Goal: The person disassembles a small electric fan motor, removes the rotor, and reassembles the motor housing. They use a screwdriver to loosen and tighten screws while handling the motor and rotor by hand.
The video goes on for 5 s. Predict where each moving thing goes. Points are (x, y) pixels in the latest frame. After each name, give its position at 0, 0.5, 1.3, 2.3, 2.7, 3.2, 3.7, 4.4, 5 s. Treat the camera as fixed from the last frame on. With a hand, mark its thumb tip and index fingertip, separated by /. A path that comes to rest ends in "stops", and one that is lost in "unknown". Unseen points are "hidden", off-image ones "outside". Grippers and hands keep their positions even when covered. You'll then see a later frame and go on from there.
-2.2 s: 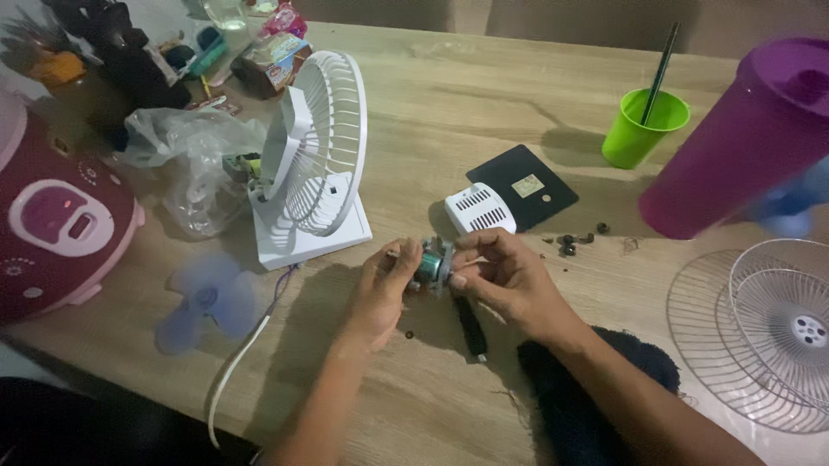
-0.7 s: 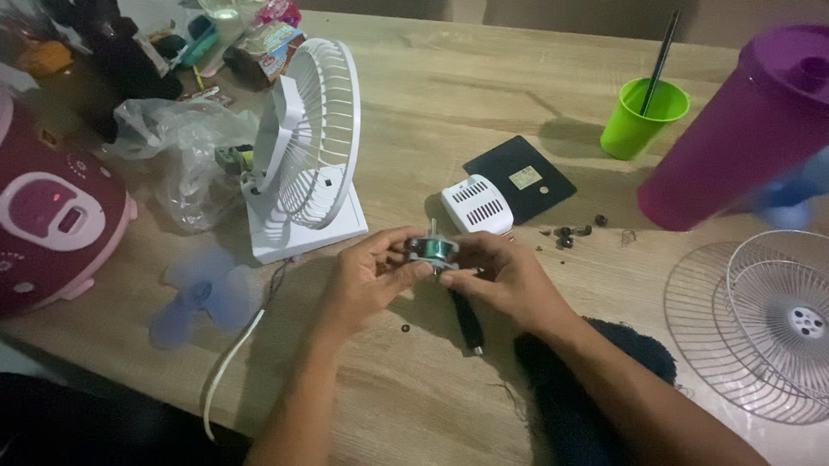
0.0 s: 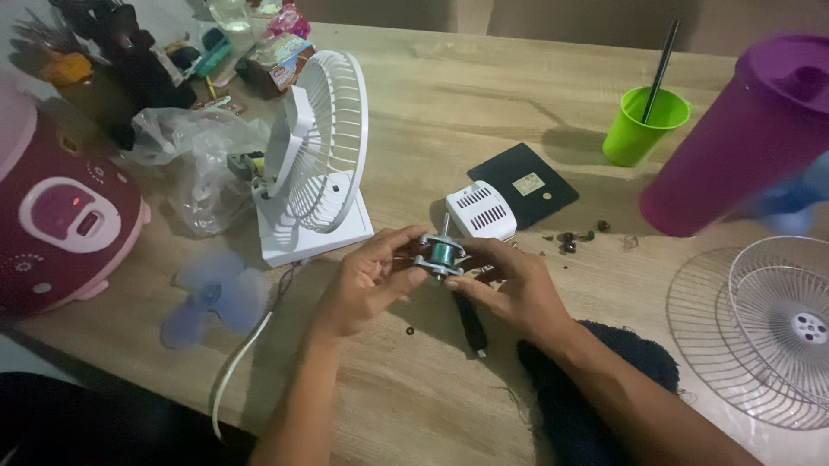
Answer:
teal motor rotor with shaft: (442, 254) (441, 255) (444, 265) (456, 250) (449, 256) (461, 253) (462, 257) (471, 248) (472, 254)
small metal bearing bracket: (439, 269) (439, 271) (440, 280) (446, 261) (432, 254) (442, 256) (435, 250) (398, 282) (401, 300)
left hand: (423, 276)/(429, 228) (426, 278)/(424, 238) (427, 286)/(432, 245) (448, 277)/(459, 257) (434, 269)/(444, 268) (444, 282)/(440, 243) (433, 271)/(431, 246) (390, 289)/(388, 288) (399, 301)/(392, 298)
right hand: (452, 287)/(456, 241) (453, 293)/(453, 251) (455, 301)/(462, 270) (460, 278)/(485, 241) (470, 265)/(492, 227) (473, 263)/(460, 245) (463, 276)/(459, 250) (487, 241)/(466, 229) (486, 241)/(463, 236)

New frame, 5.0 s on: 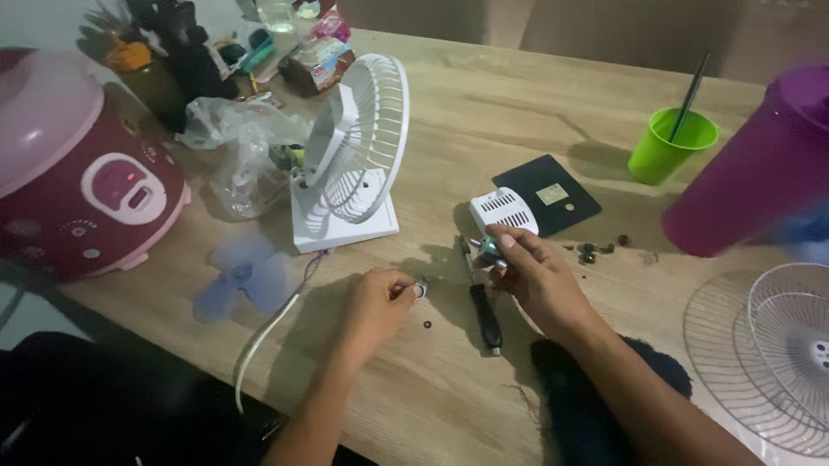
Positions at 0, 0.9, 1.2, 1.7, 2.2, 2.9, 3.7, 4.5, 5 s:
teal motor rotor with shaft: (491, 250) (450, 261) (429, 260) (416, 261) (397, 242) (407, 232) (387, 234) (332, 263) (323, 290)
motor stator with yellow coil: (286, 155) (284, 163) (290, 162) (278, 174) (266, 181) (289, 173) (303, 194) (298, 191) (277, 215)
white desk fan body with grille: (350, 153) (350, 153) (355, 157) (356, 159) (358, 167) (344, 178) (343, 181) (355, 178) (346, 187)
left hand: (417, 290)/(411, 287) (272, 163)/(293, 185) (291, 150)/(299, 172) (282, 169)/(285, 174) (280, 185)/(272, 182) (298, 198)/(289, 178) (295, 200)/(311, 178) (293, 200)/(305, 180) (290, 194)/(259, 167)
right hand: (505, 238)/(483, 232) (460, 259)/(454, 244) (438, 259)/(430, 239) (420, 260)/(421, 234) (401, 239)/(399, 218) (409, 230)/(410, 200) (387, 234)/(389, 199) (337, 257)/(345, 203) (316, 289)/(328, 215)

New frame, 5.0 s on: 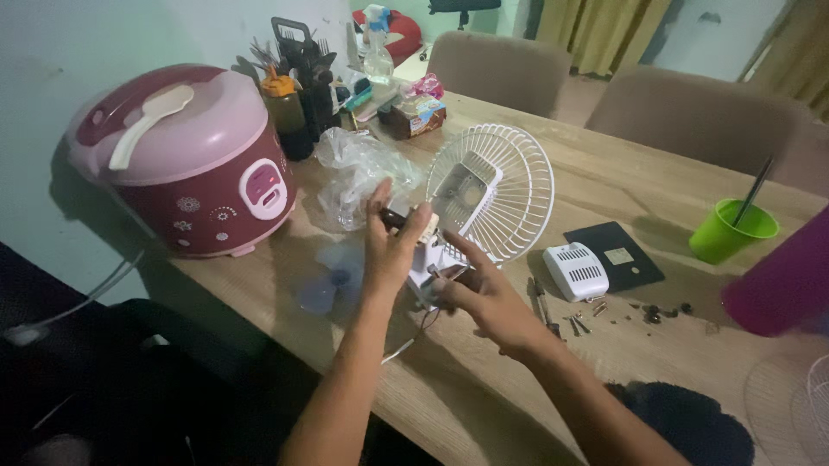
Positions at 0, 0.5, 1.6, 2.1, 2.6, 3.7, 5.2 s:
teal motor rotor with shaft: (437, 290) (489, 305) hidden hidden hidden hidden hidden
motor stator with yellow coil: (409, 223) (395, 215) (382, 232) (382, 232) (378, 231) (391, 223) (401, 201)
white desk fan body with grille: (478, 208) (471, 210) (461, 214) (464, 215) (461, 213) (470, 213) (484, 212)
left hand: (424, 208)/(391, 184) (375, 191)/(389, 197) (354, 219)/(372, 225) (370, 228)/(349, 225) (364, 208)/(372, 223) (361, 211)/(380, 209) (403, 206)/(387, 192)
right hand: (438, 286)/(446, 230) (494, 285)/(478, 274) (614, 297)/(620, 288) unknown

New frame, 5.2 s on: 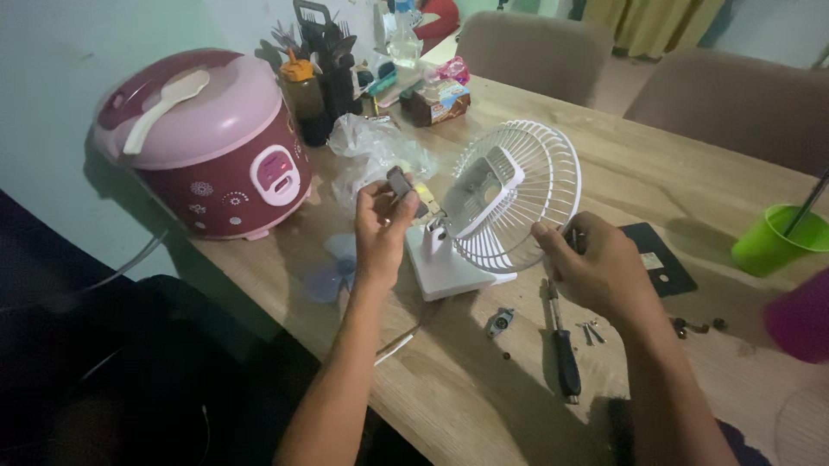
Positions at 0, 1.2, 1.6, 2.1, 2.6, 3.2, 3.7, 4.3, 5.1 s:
teal motor rotor with shaft: hidden (574, 235) (496, 226) (458, 206) (444, 233) (434, 242) (428, 249) (436, 247) (452, 220)
motor stator with yellow coil: (411, 193) (427, 200) (431, 202) (427, 202) (419, 210) stops
white desk fan body with grille: (497, 210) (496, 207) (506, 204) (510, 196) (503, 207) (508, 210) (509, 210) (506, 208) (507, 202)
left hand: (411, 199)/(397, 183) (408, 210)/(425, 183) (410, 211)/(428, 185) (402, 213)/(423, 190) (388, 221)/(411, 178) (389, 225)/(409, 180) (385, 226)/(406, 184) (389, 224)/(403, 179) (398, 231)/(407, 177)
right hand: (537, 230)/(554, 254) (590, 239)/(568, 214) (507, 238)/(499, 203) (464, 225)/(474, 188) (449, 252)/(469, 226) (440, 263)/(458, 251) (439, 269)/(445, 253) (455, 263)/(457, 247) (476, 237)/(477, 222)

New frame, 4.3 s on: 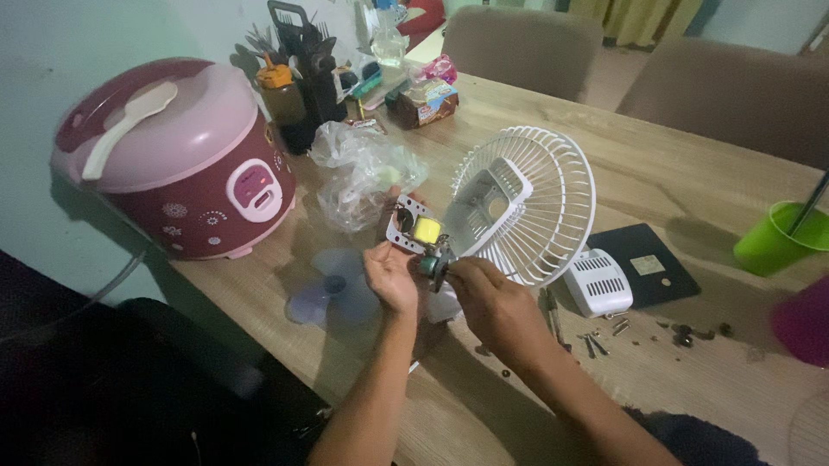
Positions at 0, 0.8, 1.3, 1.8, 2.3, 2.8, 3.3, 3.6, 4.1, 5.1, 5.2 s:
teal motor rotor with shaft: (433, 267) (449, 239) (419, 227) (420, 226) (422, 227) stops
left hand: (382, 242)/(395, 193) (392, 251)/(400, 192) (395, 251)/(399, 190) (399, 251)/(400, 189) (410, 258)/(390, 188) (411, 259)/(394, 187) (409, 258)/(396, 186) (403, 253)/(387, 187) (396, 247)/(376, 187) (408, 253)/(374, 187) (408, 252)/(376, 187)
right hand: (455, 283)/(455, 267) (476, 256)/(476, 241) (447, 238)/(446, 225) (447, 235)/(446, 222) (442, 238)/(442, 225) (444, 239)/(443, 223) (443, 243)/(442, 218) (443, 240)/(443, 216) (451, 237)/(448, 214) (449, 236)/(445, 222) (448, 236)/(444, 222)

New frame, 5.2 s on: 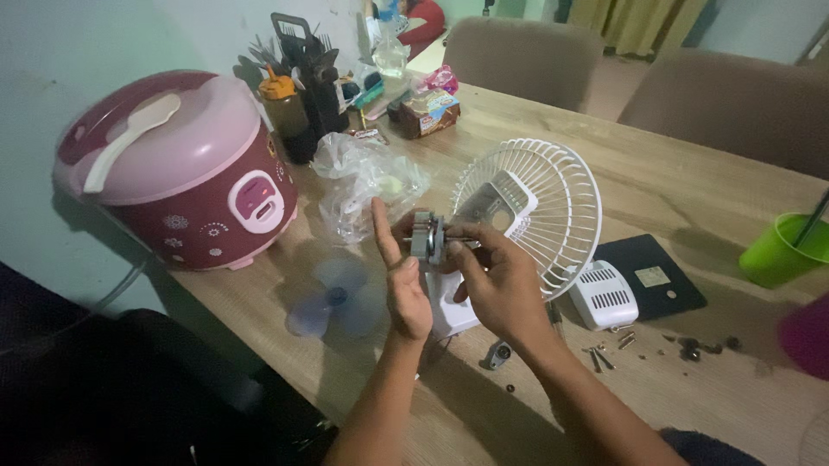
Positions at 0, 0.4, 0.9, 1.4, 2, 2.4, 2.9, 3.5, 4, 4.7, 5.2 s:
teal motor rotor with shaft: (431, 238) (430, 239) (431, 240) (430, 238) (436, 235) (447, 232) (459, 236) (459, 231) (469, 233) (456, 225) (449, 227)
motor stator with yellow coil: (421, 237) (421, 238) (423, 238) (422, 236) (432, 236) (447, 233) (458, 240) (459, 236) (466, 235) (455, 228) (448, 230)
white desk fan body with grille: (513, 227) (512, 227) (512, 226) (514, 225) (509, 224) (505, 216) (499, 215) (499, 213) (499, 207) stops
left hand: (412, 264)/(379, 198) (414, 265)/(380, 200) (416, 269)/(383, 201) (416, 265)/(383, 201) (443, 253)/(385, 203) (419, 234)/(420, 205) (435, 240)/(442, 216) (435, 238)/(442, 216) (444, 242)/(449, 218) (449, 247)/(444, 206) (471, 250)/(426, 203)
right hand: (452, 248)/(447, 233) (453, 249)/(448, 234) (448, 256)/(445, 232) (449, 253)/(467, 215) (439, 271)/(460, 216) (459, 252)/(470, 217) (481, 243)/(472, 216) (490, 239)/(480, 212) (495, 236)/(484, 209) (485, 236)/(480, 211) (481, 237)/(473, 217)

